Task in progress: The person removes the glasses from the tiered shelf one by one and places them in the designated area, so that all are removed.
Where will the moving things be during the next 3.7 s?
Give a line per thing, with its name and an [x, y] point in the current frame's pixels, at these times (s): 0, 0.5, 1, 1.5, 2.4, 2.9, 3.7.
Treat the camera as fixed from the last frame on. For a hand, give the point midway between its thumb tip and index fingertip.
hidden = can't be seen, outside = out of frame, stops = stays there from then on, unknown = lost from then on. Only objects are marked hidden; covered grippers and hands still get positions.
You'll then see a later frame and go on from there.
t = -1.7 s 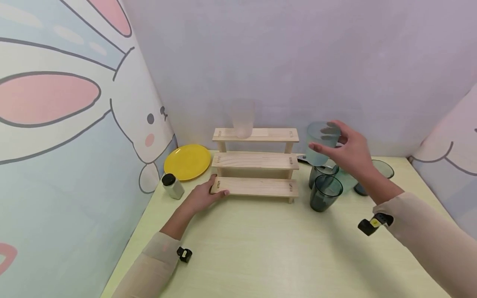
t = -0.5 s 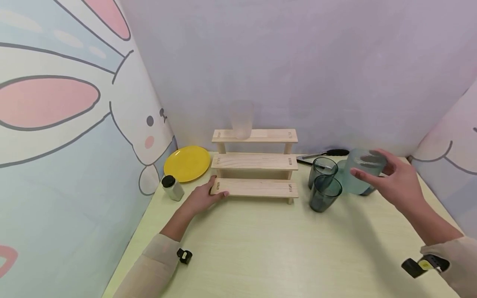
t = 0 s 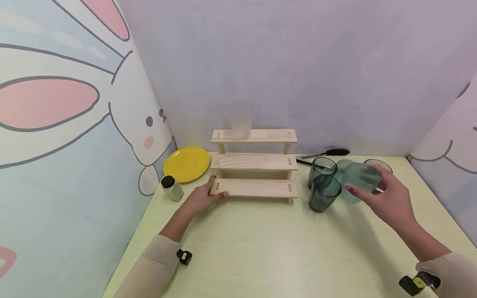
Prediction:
frosted teal glass: [359, 182] [356, 191] [352, 196] [351, 197] [346, 200] stops
right hand: [360, 179] [360, 188] [358, 193] [358, 193] [358, 172] [337, 149] [283, 125]

